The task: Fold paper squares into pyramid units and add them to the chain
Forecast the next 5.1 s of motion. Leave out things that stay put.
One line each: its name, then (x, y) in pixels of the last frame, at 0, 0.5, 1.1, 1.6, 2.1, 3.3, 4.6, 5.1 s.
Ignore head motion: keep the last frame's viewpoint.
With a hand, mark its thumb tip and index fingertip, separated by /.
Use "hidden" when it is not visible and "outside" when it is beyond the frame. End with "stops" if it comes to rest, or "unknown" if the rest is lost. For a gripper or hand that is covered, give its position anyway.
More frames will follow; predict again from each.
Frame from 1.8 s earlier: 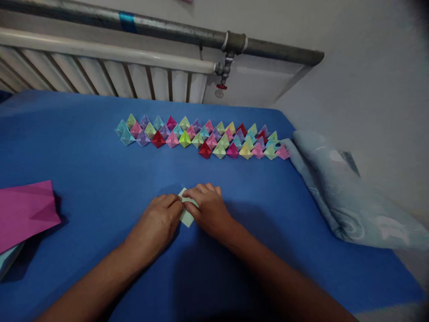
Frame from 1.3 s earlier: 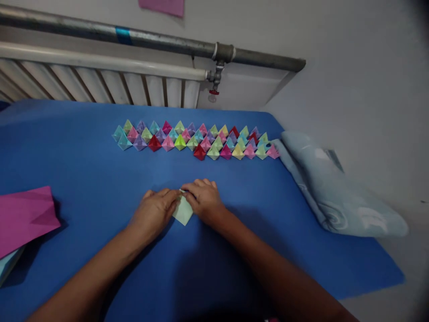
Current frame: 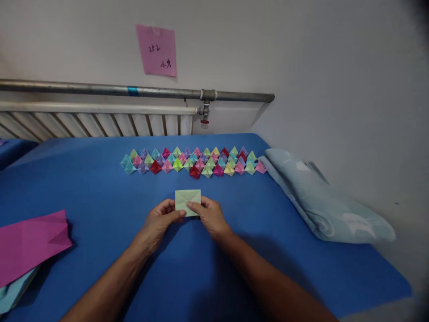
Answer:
light green origami paper: (188, 202) (184, 213) (182, 214) (183, 224) (184, 220) (184, 219) (182, 218) (186, 220)
left hand: (187, 209)/(182, 205) (181, 209)/(177, 216) (174, 212)/(179, 214) (175, 229)/(181, 227) (174, 227)/(178, 225) (175, 220)/(171, 227) (172, 222)/(184, 220) (180, 221)/(186, 218)
right hand: (187, 202)/(187, 203) (184, 212)/(181, 212) (185, 213)/(183, 215) (188, 230)/(185, 227) (194, 224)/(192, 226) (195, 218)/(198, 223) (182, 240)/(181, 224) (184, 238)/(181, 225)

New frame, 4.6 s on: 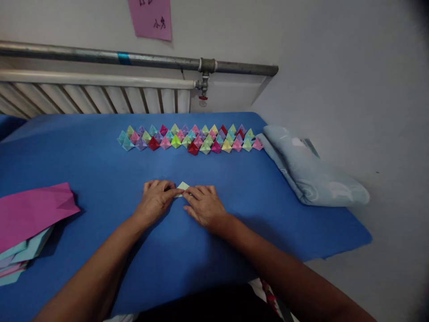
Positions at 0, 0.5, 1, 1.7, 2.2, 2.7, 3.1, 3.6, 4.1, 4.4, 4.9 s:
light green origami paper: (182, 189) (186, 190) (188, 190) (188, 190) (181, 183) (178, 176) (180, 176) (179, 176) (180, 175) (178, 176) (177, 179)
left hand: (173, 192)/(184, 191) (180, 190)/(186, 189) (181, 196)/(187, 195) (184, 190)/(185, 191) (176, 184)/(180, 184) (175, 181)/(178, 178) stops
right hand: (183, 207)/(181, 194) (184, 205)/(181, 195) (197, 202)/(191, 194) (199, 163)/(198, 167) (200, 162)/(198, 167) (178, 183)/(181, 182) (180, 180)/(179, 181) (180, 181)/(181, 186) (182, 178)/(181, 181) (181, 179)/(180, 181) (181, 182)/(178, 181)

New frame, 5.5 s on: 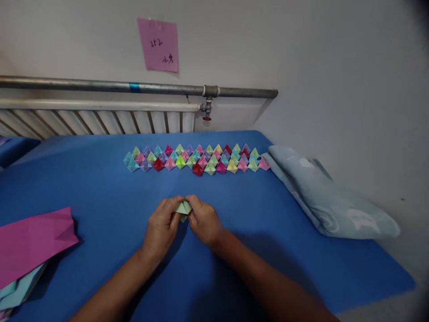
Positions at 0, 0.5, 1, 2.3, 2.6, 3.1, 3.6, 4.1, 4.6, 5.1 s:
light green origami paper: (184, 209) (180, 208) (184, 214) (177, 213) (172, 209) (176, 213) (175, 215) (177, 219) (181, 213) (180, 224)
left hand: (178, 207)/(185, 199) (175, 207)/(177, 201) (179, 221)/(184, 207) (176, 201)/(175, 211) (171, 196)/(168, 209) (175, 199)/(174, 210) (174, 199)/(171, 211) (179, 201)/(177, 213) (181, 208)/(175, 217) (174, 219)/(177, 216)
right hand: (190, 208)/(182, 206) (190, 209)/(180, 204) (197, 211)/(185, 210) (176, 223)/(179, 229) (176, 231)/(181, 228) (174, 224)/(179, 230) (173, 224)/(177, 229) (180, 210)/(185, 217) (186, 209)/(187, 203) (187, 221)/(179, 218)

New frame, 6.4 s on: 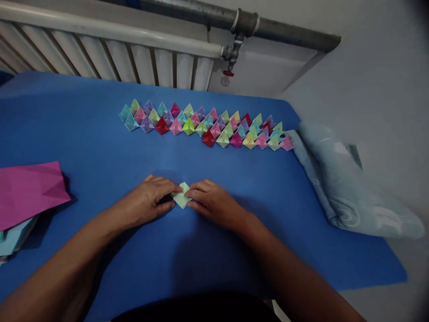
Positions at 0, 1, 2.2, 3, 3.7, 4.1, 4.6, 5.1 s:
left hand: (173, 200)/(182, 194) (178, 195)/(177, 196) (177, 192)/(186, 191) (179, 190)/(189, 180) (181, 185)/(188, 173) (182, 184)/(188, 170) (184, 184)/(187, 176) (173, 190)/(183, 187)
right hand: (188, 204)/(184, 200) (194, 197)/(189, 197) (194, 198)/(188, 200) (191, 191)/(190, 195) (191, 190)/(191, 194) (190, 190)/(190, 192) stops

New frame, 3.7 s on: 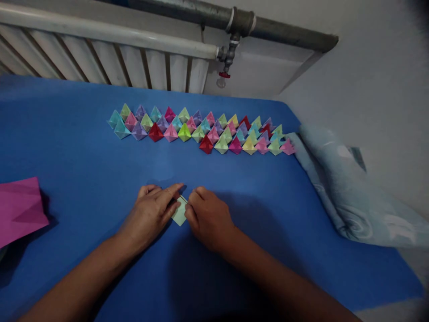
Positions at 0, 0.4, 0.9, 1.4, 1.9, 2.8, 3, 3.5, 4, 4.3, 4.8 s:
light green origami paper: (180, 211) (180, 211) (180, 212) (180, 212) (180, 212) (180, 213) (182, 208) (194, 193) (191, 202) (192, 196) (194, 202)
left hand: (177, 199)/(185, 185) (179, 198)/(185, 182) (181, 199)/(184, 188) (169, 205)/(179, 201) (179, 206)/(181, 203) (178, 206)/(182, 203) (184, 208)/(184, 202) (199, 197)/(185, 192) (193, 205)/(183, 201) (193, 203)/(180, 198) (190, 207)/(183, 198)
right hand: (188, 204)/(188, 208) (188, 204)/(187, 206) (190, 206)/(187, 207) (188, 205)/(184, 205) (192, 205)/(185, 203) (192, 205)/(192, 197) (195, 200)/(195, 194) stops

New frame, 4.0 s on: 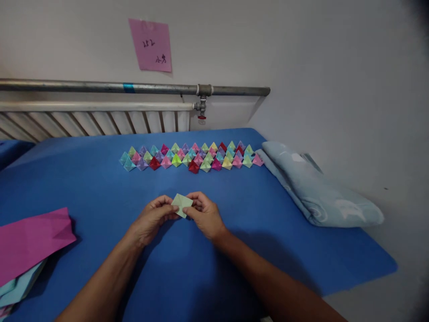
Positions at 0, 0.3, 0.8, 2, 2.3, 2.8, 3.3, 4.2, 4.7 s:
light green origami paper: (182, 206) (182, 201) (184, 205) (182, 200) (176, 212) (180, 217) (180, 215) (182, 217) (183, 214)
left hand: (182, 206)/(175, 206) (181, 204)/(174, 204) (180, 208)/(176, 204) (176, 205)/(175, 197) (171, 214)/(180, 205) (172, 219)/(178, 215) (175, 218)/(179, 220) (174, 217)/(184, 215) (178, 219)/(184, 216)

